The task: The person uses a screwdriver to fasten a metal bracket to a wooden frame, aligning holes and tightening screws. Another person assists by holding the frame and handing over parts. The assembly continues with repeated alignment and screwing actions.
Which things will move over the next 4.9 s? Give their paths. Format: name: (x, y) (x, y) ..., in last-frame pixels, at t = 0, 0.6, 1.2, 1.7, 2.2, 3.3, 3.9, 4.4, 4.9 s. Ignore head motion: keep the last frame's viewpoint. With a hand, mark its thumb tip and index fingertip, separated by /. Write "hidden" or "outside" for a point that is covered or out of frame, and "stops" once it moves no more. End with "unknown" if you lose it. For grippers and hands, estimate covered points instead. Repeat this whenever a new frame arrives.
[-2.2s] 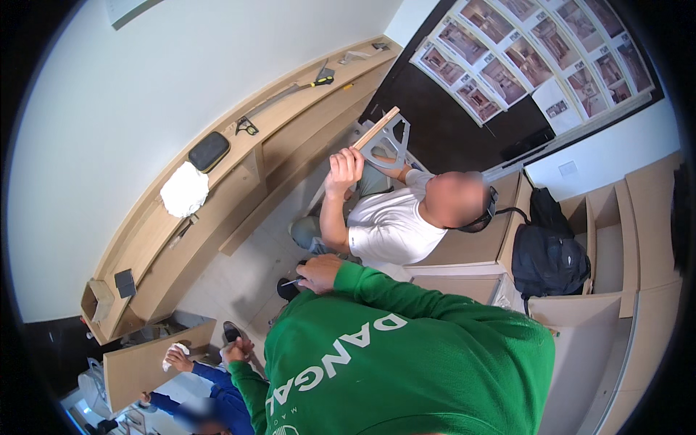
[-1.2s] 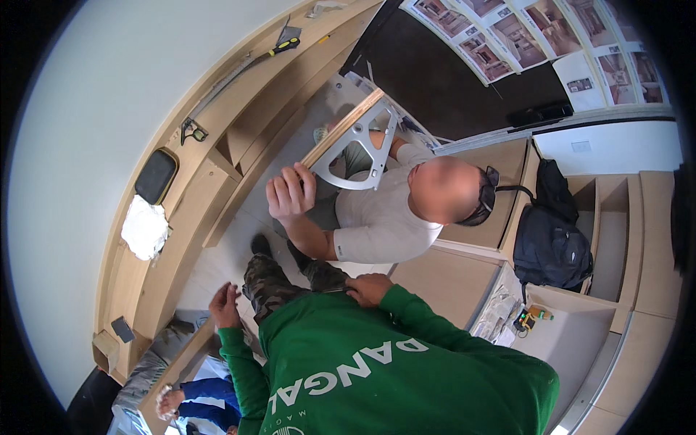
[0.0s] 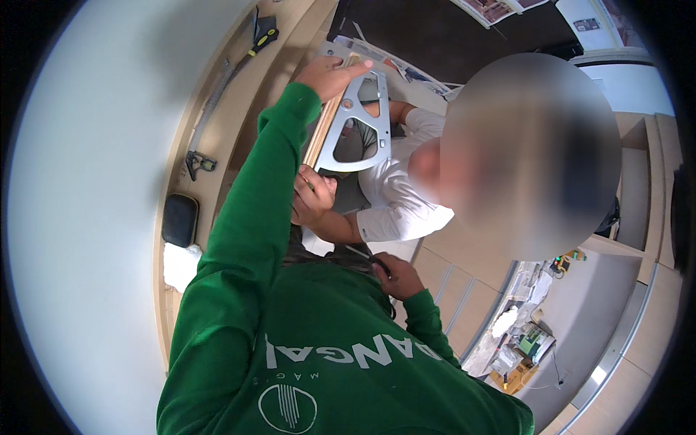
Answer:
black-handled screwdriver: (372, 260) (382, 146) (352, 107) (340, 103) (331, 101) (341, 116) (349, 123) (357, 125) (371, 124)
wooden panel with grey metal bracket: (332, 117) (345, 125) (324, 127) (324, 114) (316, 114) (324, 111) (314, 113) (314, 116) (305, 127)
left hand: (369, 69)/(350, 74) (337, 48)/(313, 56) (282, 53)/(281, 68) (286, 56)/(285, 74) (280, 56)/(279, 74) (287, 81)/(287, 95) (299, 88)/(304, 101) (305, 92)/(309, 100) (312, 83)/(316, 79)
right hand: (375, 266)/(375, 258) (382, 152)/(385, 143) (354, 120)/(357, 110) (342, 117)/(348, 106) (334, 116)/(338, 104) (342, 116)/(342, 123) (351, 131)/(350, 114) (359, 129)/(356, 138) (363, 134)/(348, 124)

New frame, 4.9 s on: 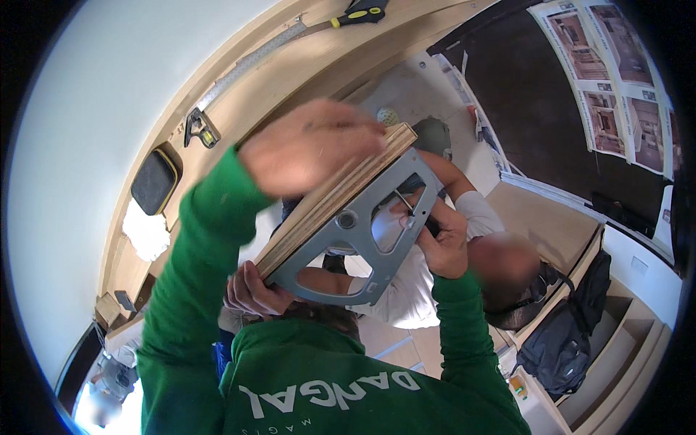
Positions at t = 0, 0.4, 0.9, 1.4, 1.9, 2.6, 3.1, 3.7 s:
black-handled screwdriver: (425, 221) (443, 204) (436, 200) (427, 205) (419, 206) (421, 204) (420, 204) (432, 189)
wooden panel with grey metal bracket: (337, 201) (362, 186) (355, 190) (348, 196) (336, 205) (335, 217) (334, 214) (350, 198)
left hand: (388, 136)/(397, 123) (476, 118)/(440, 141) (475, 149)/(440, 147) (456, 144)/(428, 146) (445, 151)/(423, 157) (427, 154)/(430, 151) (425, 154)/(429, 142) (440, 128)/(430, 124)
right hand: (408, 225)/(398, 200) (426, 198)/(435, 184) (419, 201)/(439, 194) (421, 211)/(418, 207) (418, 210)/(428, 188) (422, 207)/(413, 208) (405, 206)/(415, 196) (420, 189)/(429, 181)

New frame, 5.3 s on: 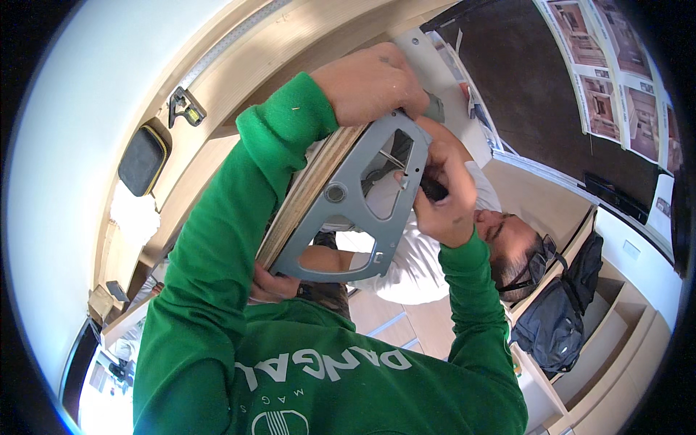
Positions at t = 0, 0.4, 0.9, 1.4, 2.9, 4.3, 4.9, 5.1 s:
black-handled screwdriver: (424, 183) (399, 170) (410, 187) (408, 186) (393, 178) (378, 294) (338, 300) (328, 301)
wooden panel with grey metal bracket: (318, 179) (308, 181) (305, 183) (304, 186) (288, 178) (334, 139) stops
left hand: (405, 121)/(403, 118) (403, 122)/(396, 114) (409, 124)/(396, 117) (406, 128)/(399, 126) (371, 108)/(349, 106) (249, 297)/(248, 294) (232, 290)/(234, 283) (243, 297)/(245, 291)
right hand: (406, 177)/(407, 153) (387, 189)/(385, 181) (381, 186)/(386, 172) (385, 183)/(397, 165) (373, 179)/(377, 160) (373, 300)/(379, 292) (337, 303)/(338, 296) (327, 305)/(326, 298)

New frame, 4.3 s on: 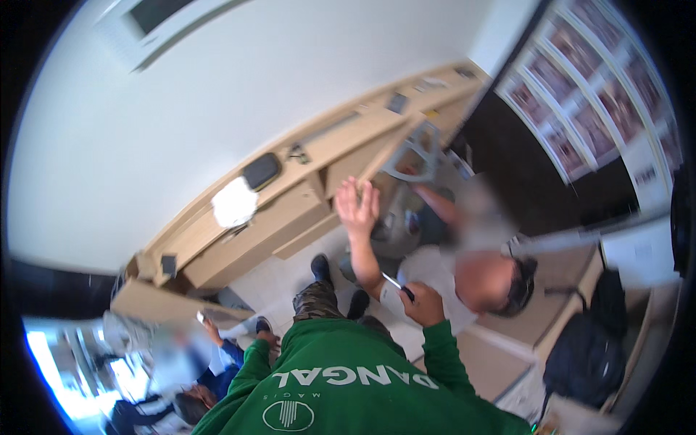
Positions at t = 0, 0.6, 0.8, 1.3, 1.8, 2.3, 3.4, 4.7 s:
black-handled screwdriver: (402, 289) (374, 282) (368, 283) (300, 289) (230, 233) (259, 246) (335, 156) (333, 156)
left hand: (280, 339)/(279, 339) (273, 311)/(276, 308) (277, 328)/(280, 327) (273, 366)/(277, 365) (283, 395)/(287, 392) (266, 375)/(270, 373) (212, 339)/(217, 340) (217, 343)/(220, 342)
right hand: (398, 292)/(404, 290) (370, 290)/(372, 279) (361, 294)/(362, 283) (295, 298)/(288, 290) (225, 241)/(222, 236) (249, 251)/(253, 246) (324, 163)/(338, 159) (320, 164)/(342, 156)

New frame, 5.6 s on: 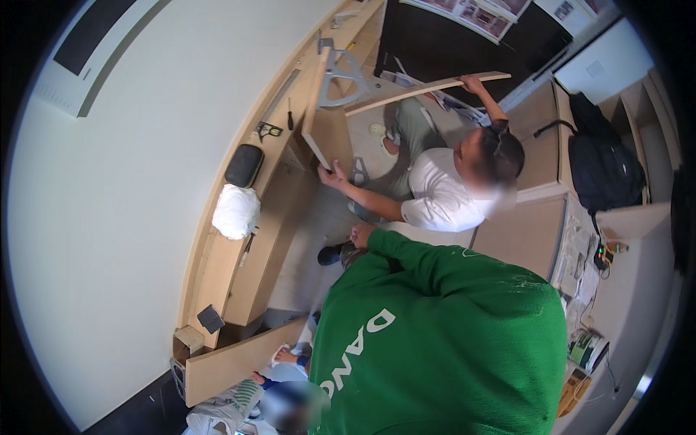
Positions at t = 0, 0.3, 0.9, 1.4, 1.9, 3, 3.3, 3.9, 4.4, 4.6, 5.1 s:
left hand: (300, 349)/(296, 345) (324, 352)/(322, 347) (327, 333)/(329, 333) (361, 311)/(362, 310) (386, 333)/(387, 328) (381, 326)/(381, 322) stops
right hand: (351, 240)/(354, 237) (407, 252)/(412, 252) (440, 279)/(443, 276) (452, 258)/(453, 257) (457, 240)/(457, 239) (457, 245)/(457, 246) stops

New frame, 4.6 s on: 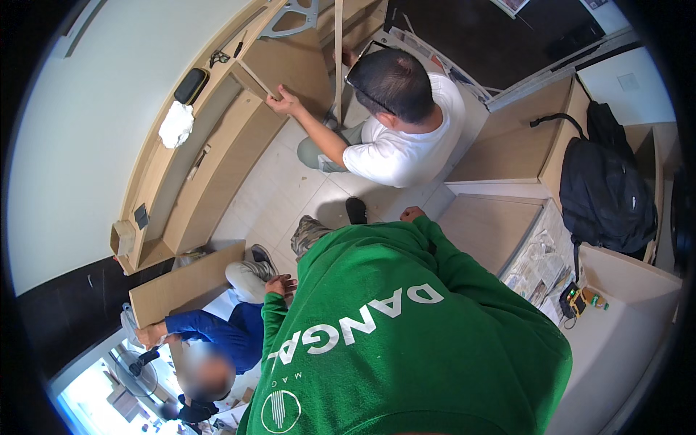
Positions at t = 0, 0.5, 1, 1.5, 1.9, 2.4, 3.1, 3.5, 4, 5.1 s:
left hand: (286, 275)/(290, 273) (285, 274)/(290, 272) (292, 277)/(295, 273) (282, 268)/(288, 267) (286, 272)/(290, 268) (283, 266)/(288, 265) (286, 269)/(290, 266) (273, 250)/(278, 250) (277, 219)/(283, 222) (350, 199)/(350, 203)
right hand: (398, 216)/(400, 218) (399, 217)/(401, 217) (398, 214)/(401, 215) (396, 214)/(398, 216) (394, 212)/(397, 213) (398, 211)/(400, 213) (399, 215)/(399, 217) (403, 232)/(402, 233) (409, 247)/(408, 249) (475, 176)/(473, 171)

